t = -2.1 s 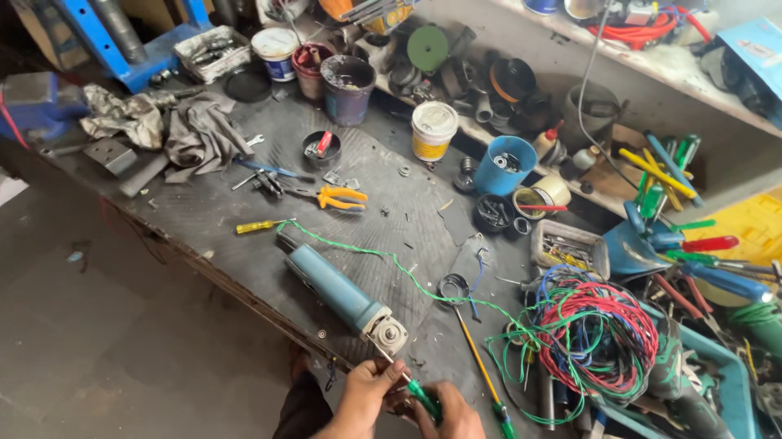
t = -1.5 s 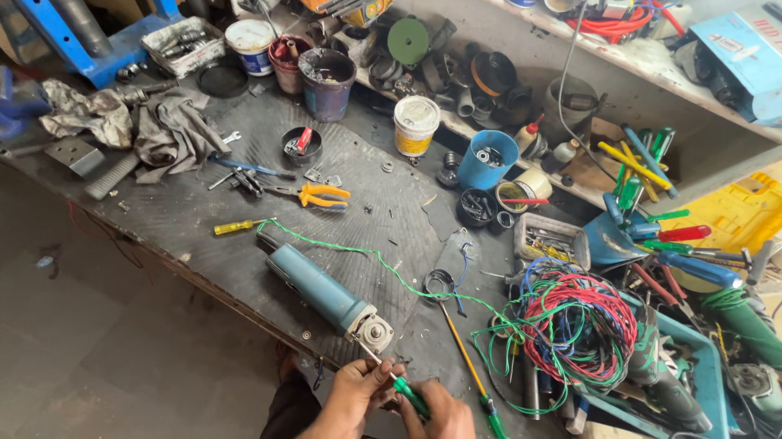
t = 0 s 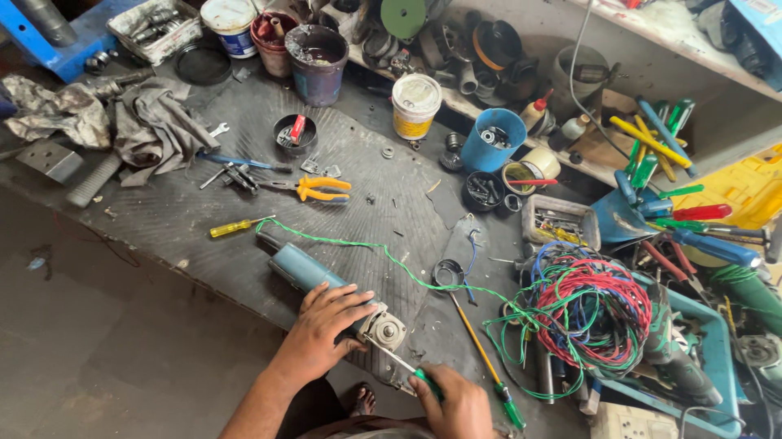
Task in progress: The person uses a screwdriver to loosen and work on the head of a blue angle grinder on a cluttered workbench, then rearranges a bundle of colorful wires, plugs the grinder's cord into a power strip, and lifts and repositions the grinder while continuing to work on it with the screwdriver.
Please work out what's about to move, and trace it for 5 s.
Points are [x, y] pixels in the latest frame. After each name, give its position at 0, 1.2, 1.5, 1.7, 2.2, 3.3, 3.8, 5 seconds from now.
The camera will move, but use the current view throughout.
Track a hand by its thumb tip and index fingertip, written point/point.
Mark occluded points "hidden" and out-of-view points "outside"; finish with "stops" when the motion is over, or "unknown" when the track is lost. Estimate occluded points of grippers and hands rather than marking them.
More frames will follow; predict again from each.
blue angle grinder: [332, 296] [322, 256] [322, 264] [323, 268] [307, 313] [285, 328] [285, 315] [286, 300]
short green-handled screwdriver: [412, 370] [395, 339] [403, 348] [404, 354] [394, 403] [369, 422] [366, 402] [354, 391]
left hand: [363, 347]/[374, 304] [354, 310]/[361, 257] [357, 321]/[363, 264] [360, 328]/[365, 271] [340, 380]/[352, 317] [315, 401]/[335, 333] [312, 382]/[335, 315] [311, 364]/[332, 300]
right hand: [413, 380]/[419, 373] [396, 345]/[399, 352] [407, 363]/[416, 357] [410, 372]/[423, 359] [398, 428]/[411, 412] outside/[382, 430] [368, 432]/[366, 426] [360, 400]/[357, 404]

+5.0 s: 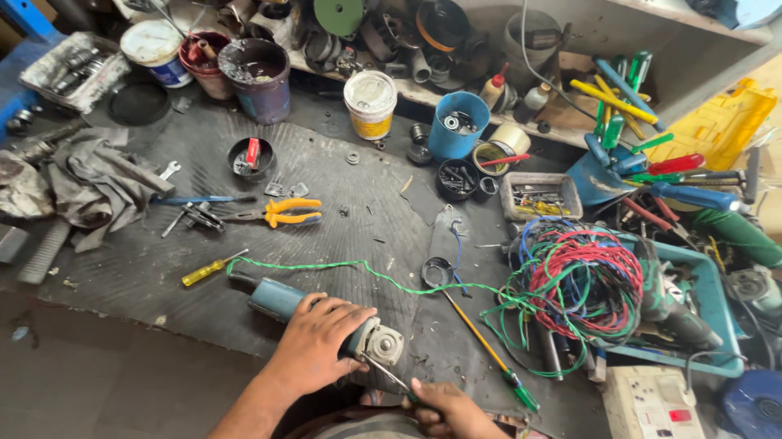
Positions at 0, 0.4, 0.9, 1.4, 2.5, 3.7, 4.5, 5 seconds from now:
blue angle grinder: [325, 318] [322, 318] [322, 314] [323, 314] [324, 286] [332, 294] stops
short green-handled screwdriver: [402, 387] [410, 380] [402, 384] [407, 380] [473, 355] [348, 433] [399, 427] [414, 406]
left hand: [364, 372]/[371, 310] [363, 373]/[372, 310] [363, 370]/[371, 308] [363, 367]/[371, 302] [367, 345]/[382, 301] [310, 355]/[316, 348] [355, 372]/[362, 371] [366, 366]/[372, 362]
right hand: [410, 394]/[407, 398] [416, 397]/[428, 379] [414, 405]/[417, 408] [411, 397]/[417, 374] [474, 369]/[460, 363] outside/[356, 426] outside/[408, 424] [427, 421]/[418, 417]

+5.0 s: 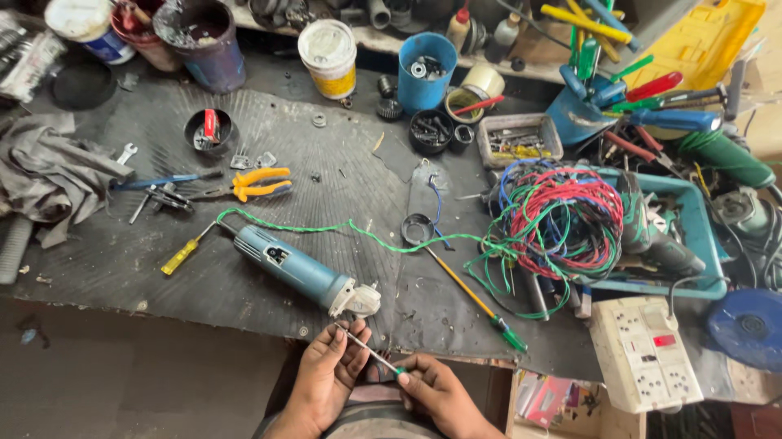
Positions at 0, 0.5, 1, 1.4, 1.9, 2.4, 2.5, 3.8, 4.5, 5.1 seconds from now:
short green-handled screwdriver: [390, 366] [391, 353] [391, 344] [389, 342] [385, 338] [382, 338] [383, 336] [379, 334] stops
left hand: [340, 334]/[346, 329] [342, 325]/[348, 322] [336, 313]/[346, 317] [336, 313]/[347, 315] [337, 314]/[356, 313] [366, 326]/[374, 319] [365, 325]/[372, 320] [353, 318]/[365, 316] [355, 315]/[359, 311] [355, 333]/[358, 326]
right hand: [402, 378]/[395, 375] [404, 363]/[396, 358] [397, 358]/[395, 347] [392, 355]/[391, 341] [386, 353]/[399, 342] [390, 332]/[389, 361] [385, 348]/[396, 342] [380, 343]/[391, 337] [379, 353]/[391, 330] [382, 347]/[398, 335]

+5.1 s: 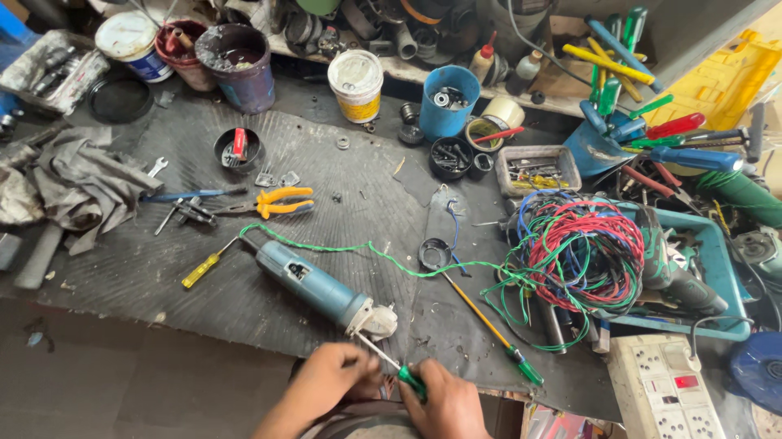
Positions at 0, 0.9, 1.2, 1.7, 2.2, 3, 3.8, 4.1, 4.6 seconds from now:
blue angle grinder: [320, 288] [321, 291] [320, 289] [317, 286] [317, 287] [339, 282] [336, 275] stops
short green-handled screwdriver: [396, 366] [395, 369] [395, 369] [393, 359] [391, 327] [401, 334] [431, 391] [430, 386] [433, 375]
left hand: [374, 368]/[376, 361] [331, 334]/[363, 286] [333, 327]/[359, 285] [340, 327]/[354, 283] [362, 195]/[360, 193] [310, 335]/[315, 333] [375, 345]/[380, 354] [379, 341]/[382, 348] [388, 334]/[399, 326]
right hand: [401, 385]/[418, 373] [397, 382]/[409, 369] [397, 386]/[404, 361] [401, 369]/[391, 378] [377, 345]/[396, 324] [389, 345]/[388, 358] [435, 413]/[436, 385] [436, 406]/[436, 380] [436, 391]/[438, 370]

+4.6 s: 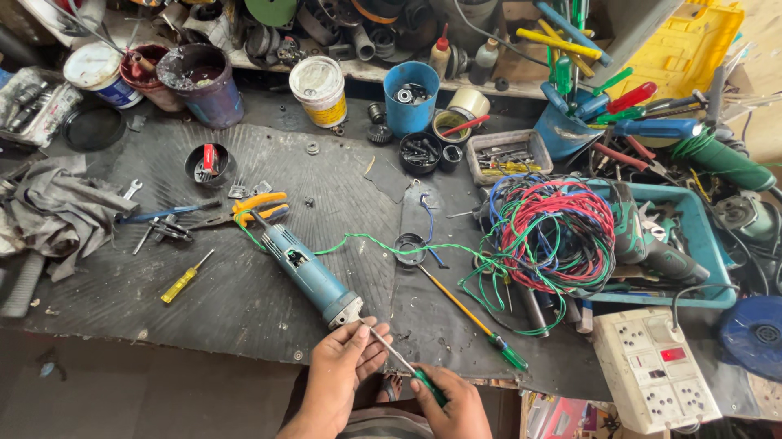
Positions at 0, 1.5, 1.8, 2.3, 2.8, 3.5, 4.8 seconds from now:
short green-handled screwdriver: [411, 368] [404, 349] stops
left hand: [361, 331]/[374, 323] [374, 336]/[382, 326] [373, 335]/[381, 326] [376, 335]/[383, 326] [379, 335]/[387, 327] [374, 336]/[381, 324] [388, 335]/[389, 336]
right hand: [414, 384]/[416, 363] [408, 362]/[411, 349] [407, 363]/[411, 347] [409, 362]/[411, 346] [410, 359]/[404, 355] [405, 359]/[404, 342] [405, 365]/[419, 345]

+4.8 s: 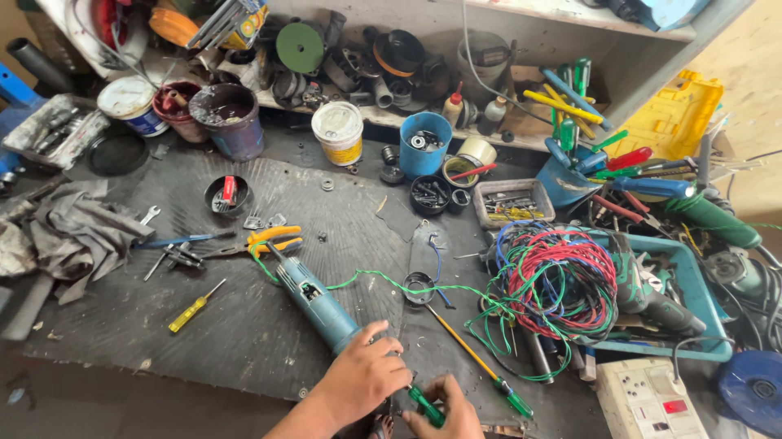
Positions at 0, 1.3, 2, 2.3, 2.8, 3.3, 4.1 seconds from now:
blue angle grinder: [328, 315] [318, 312] [312, 309] [327, 310] stops
left hand: [399, 380]/[399, 381] [383, 367]/[379, 362] [370, 326]/[398, 295] [390, 354]/[402, 327] [367, 321]/[382, 266] [369, 317]/[393, 284] [376, 318]/[354, 324]
right hand: [409, 411]/[424, 390] [417, 396]/[412, 416] [408, 398]/[405, 405] [409, 402]/[429, 399] [412, 403]/[432, 393] [407, 401]/[423, 385] [407, 388]/[421, 383]

